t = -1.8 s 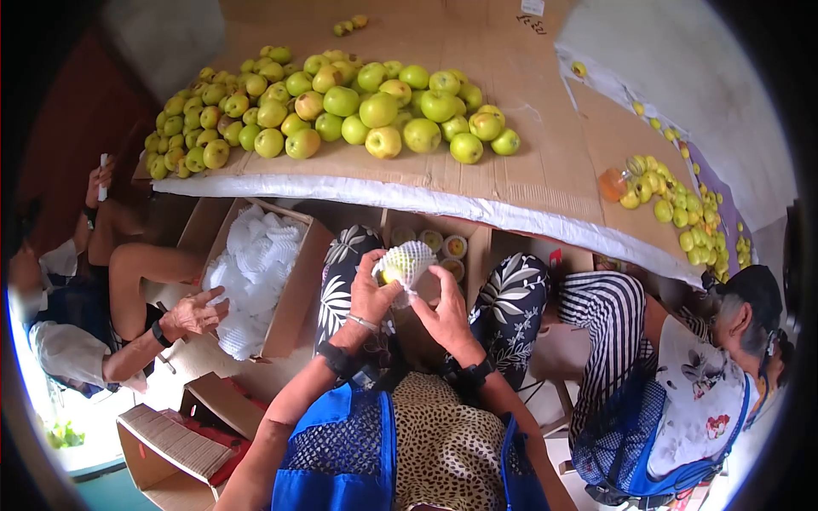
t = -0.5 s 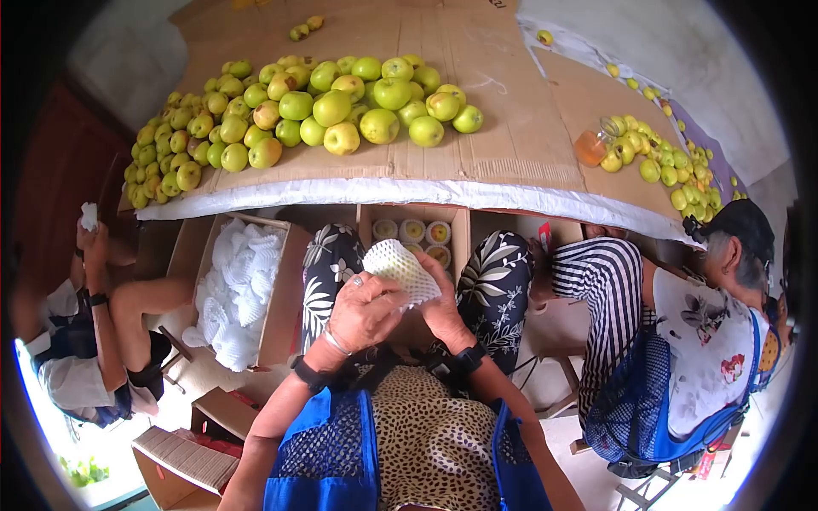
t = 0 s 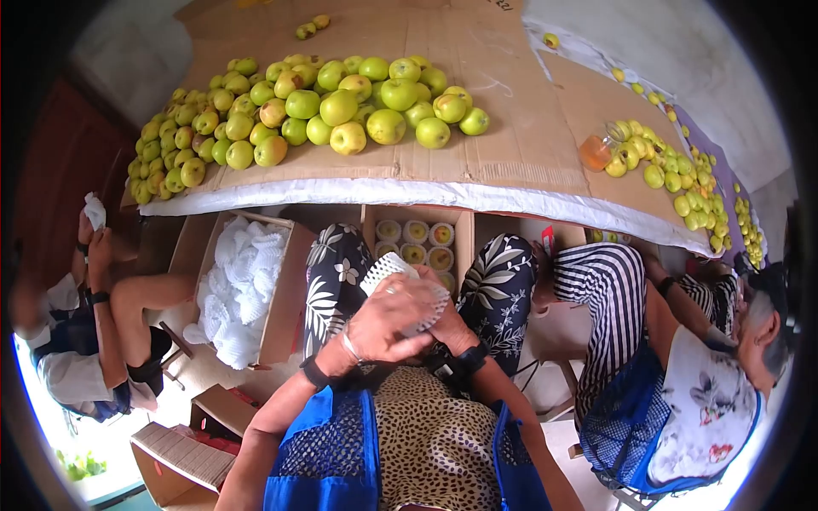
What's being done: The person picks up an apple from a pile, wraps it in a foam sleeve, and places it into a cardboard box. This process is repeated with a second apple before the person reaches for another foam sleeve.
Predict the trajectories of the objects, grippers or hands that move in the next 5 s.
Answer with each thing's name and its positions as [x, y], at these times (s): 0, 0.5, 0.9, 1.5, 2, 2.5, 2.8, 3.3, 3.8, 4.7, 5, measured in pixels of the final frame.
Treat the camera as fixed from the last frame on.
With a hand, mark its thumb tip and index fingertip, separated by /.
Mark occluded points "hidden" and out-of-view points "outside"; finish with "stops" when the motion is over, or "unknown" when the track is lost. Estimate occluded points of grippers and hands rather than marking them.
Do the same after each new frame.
yellow-green apple: [401, 289] [397, 305] [366, 289] [376, 290] [381, 287] [362, 286] [357, 287] [374, 290] [380, 299] [356, 283] [355, 279]
white foam net sleeve: [404, 289] [405, 308] [367, 289] [384, 293] [388, 290] [364, 286] [359, 288] [380, 291] [378, 299] [359, 289] [355, 283]
left hand: [423, 332]/[429, 309] [383, 272]/[400, 264] [343, 266]/[362, 261] [343, 254]/[370, 253] [353, 263]/[369, 254] [332, 259]/[362, 255] [331, 261]/[357, 259] [351, 266]/[369, 259] [362, 278]/[377, 281] [325, 259]/[350, 261] [323, 256]/[345, 257]
right hand: [404, 296]/[405, 272] [403, 306]/[400, 291] [420, 284]/[428, 274] [378, 302]/[398, 259] [381, 300]/[405, 256] [381, 296]/[384, 274] [381, 294]/[376, 287] [379, 302]/[390, 269] [376, 306]/[388, 267] [397, 295]/[392, 275] [382, 307]/[383, 286]

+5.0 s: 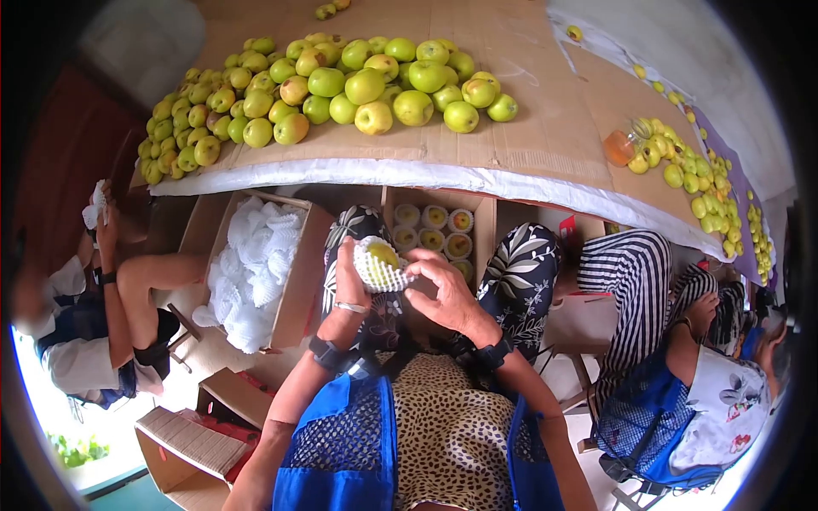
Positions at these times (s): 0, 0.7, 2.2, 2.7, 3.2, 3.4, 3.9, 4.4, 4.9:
yellow-green apple: [380, 262] [378, 257] [382, 259] [373, 254] [385, 250] [406, 254] [415, 271] [408, 273] [401, 258]
white foam net sleeve: [380, 266] [378, 260] [381, 260] [376, 259] [385, 255] [404, 255] [413, 272] [408, 274] [401, 259]
left hand: [346, 237]/[369, 238] [331, 239]/[366, 231] [357, 251]/[366, 231] [336, 242]/[363, 221] [347, 234]/[386, 219] [367, 236]/[404, 225] [378, 230]/[410, 235] [384, 241]/[412, 246] [390, 222]/[407, 221]
right hand: [409, 291]/[411, 269] [388, 305]/[392, 297] [428, 251]/[419, 250] [424, 254]/[414, 238] [402, 283]/[434, 217] [383, 290]/[430, 214] [407, 295]/[430, 231] [396, 306]/[417, 235] [408, 265]/[403, 247]

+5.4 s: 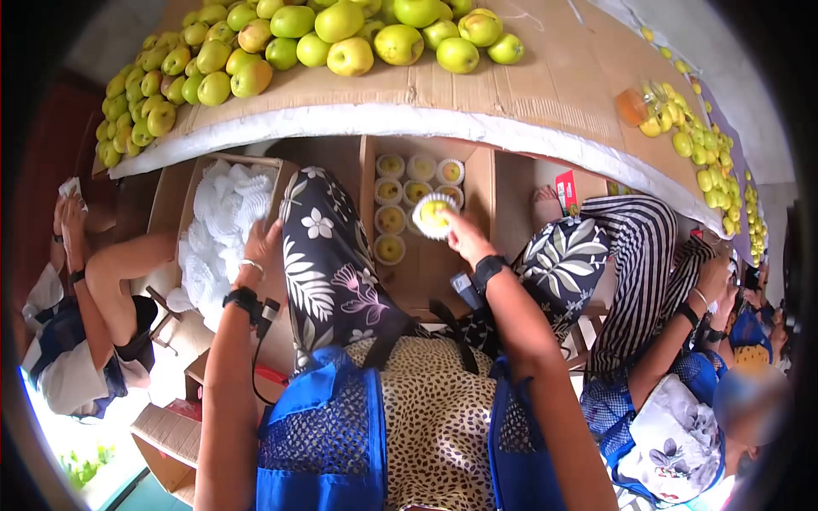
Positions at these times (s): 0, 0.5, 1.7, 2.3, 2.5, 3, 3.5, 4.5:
yellow-green apple: [436, 215] [428, 250] [422, 237] [418, 247] stops
white foam net sleeve: [436, 216] [428, 251] [422, 237] [418, 247] stops
white foam net sleeve: hidden hidden hidden hidden hidden hidden [225, 213] [361, 241]
left hand: [277, 226]/[260, 215] [264, 245]/[258, 232] [258, 253]/[255, 236] [268, 248]/[264, 236] [272, 246]/[263, 225] [267, 279]/[259, 264] [242, 218]/[244, 210] [351, 247]/[340, 245]
right hand: [437, 210]/[441, 215] [427, 257]/[434, 261] [417, 261]/[427, 256] [428, 252]/[434, 249] [411, 245]/[419, 238] [418, 242]/[423, 234] [418, 252]/[424, 243] [375, 237]/[378, 221]

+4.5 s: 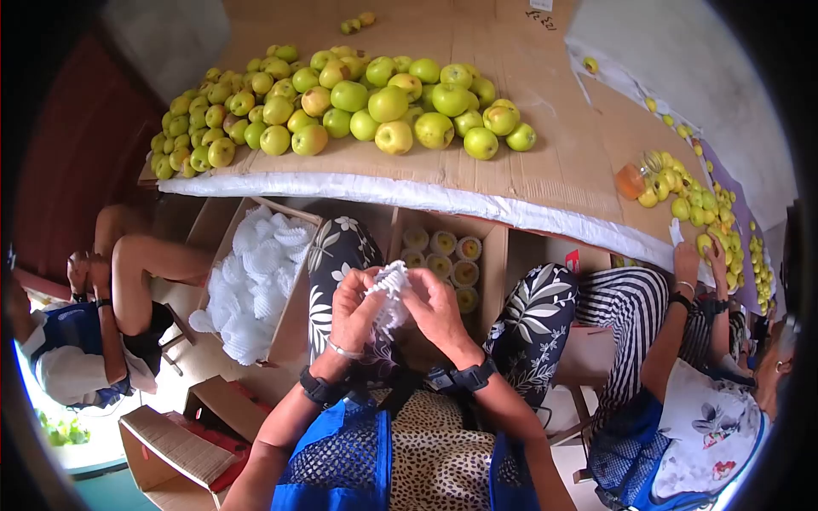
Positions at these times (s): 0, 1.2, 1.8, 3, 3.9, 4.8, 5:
large green apple: [451, 98] [451, 98] [451, 98] [461, 111] [494, 200] [413, 269] [415, 258]
white foam net sleeve: [389, 290] [383, 273] [407, 291] [347, 284] [346, 290] [388, 245] [400, 237]
left hand: [380, 294]/[372, 290] [361, 290]/[361, 266] [388, 309]/[398, 291] [326, 278]/[317, 262] [346, 312]/[334, 289] [391, 261]/[388, 241] [380, 254]/[380, 243]
right hand: [401, 288]/[404, 277] [427, 284]/[439, 264] [446, 279]/[436, 264] [434, 106]/[464, 80] [552, 206]/[495, 168] [419, 304]/[412, 253] [414, 300]/[422, 242]

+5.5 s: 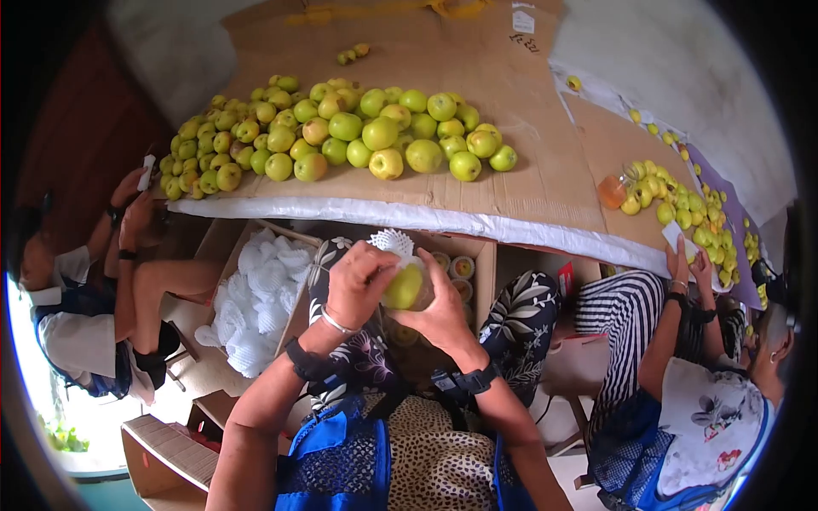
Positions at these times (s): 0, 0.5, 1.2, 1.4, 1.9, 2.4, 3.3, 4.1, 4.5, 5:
large green apple: [405, 284] [424, 273] [405, 291] [390, 275] [426, 281] [428, 282] [411, 297] [389, 303] stops
white foam net sleeve: [391, 249] [420, 251] [409, 274] [396, 265] [423, 267] [417, 272] [404, 297] [393, 307] stops
left hand: [393, 272]/[393, 265] [427, 294]/[402, 253] [408, 305]/[384, 262] [398, 286]/[378, 249] [417, 301]/[410, 269] [421, 311]/[425, 305] [383, 265]/[412, 269] [382, 291]/[386, 276] [370, 278]/[397, 278] [373, 279]/[390, 282]
right hand: [393, 313]/[423, 253] [417, 285]/[445, 250] [434, 284]/[434, 272] [424, 296]/[435, 266] [413, 301]/[449, 262] [409, 304]/[442, 264] [405, 312]/[427, 262] [399, 321]/[411, 287] [404, 324]/[413, 289] [401, 321]/[408, 282]

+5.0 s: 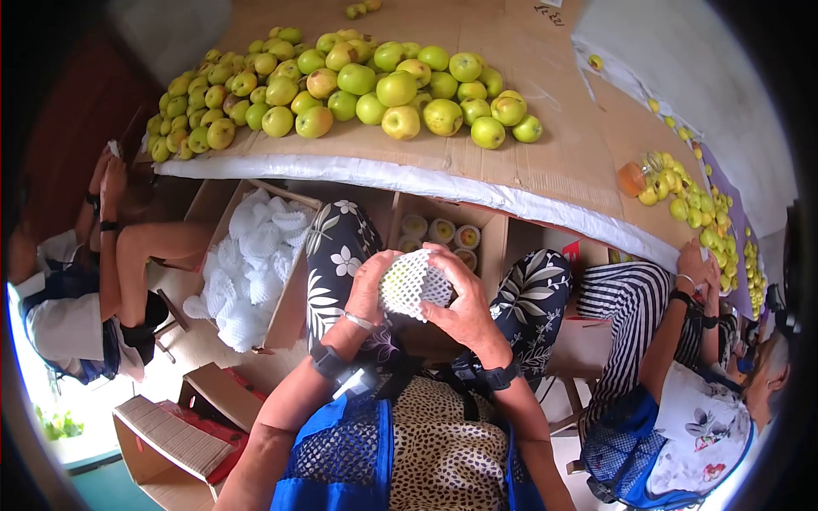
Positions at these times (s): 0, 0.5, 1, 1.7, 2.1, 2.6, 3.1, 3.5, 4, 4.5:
large green apple: [408, 284] [412, 293] [404, 291] [403, 281] [394, 269] [377, 261] [438, 275] [406, 273] [414, 278] [406, 271]
white foam net sleeve: [414, 284] [411, 293] [405, 297] [403, 284] [391, 274] [377, 266] [435, 277] [406, 273] [413, 278] [406, 272]
left hand: [384, 252]/[402, 256] [399, 268]/[410, 277] [383, 260]/[414, 256] [371, 256]/[386, 258] [359, 256]/[385, 250] [334, 248]/[374, 231] [371, 246]/[404, 242] [392, 260]/[406, 250] [392, 263]/[413, 253] [388, 253]/[409, 249]
right hand: [418, 303]/[428, 260] [409, 303]/[423, 267] [439, 284]/[434, 269] [407, 304]/[418, 283] [406, 299]/[400, 289] [413, 303]/[440, 254] [416, 300]/[456, 242] [416, 309]/[465, 232] [449, 265]/[429, 246] [444, 252]/[434, 237]

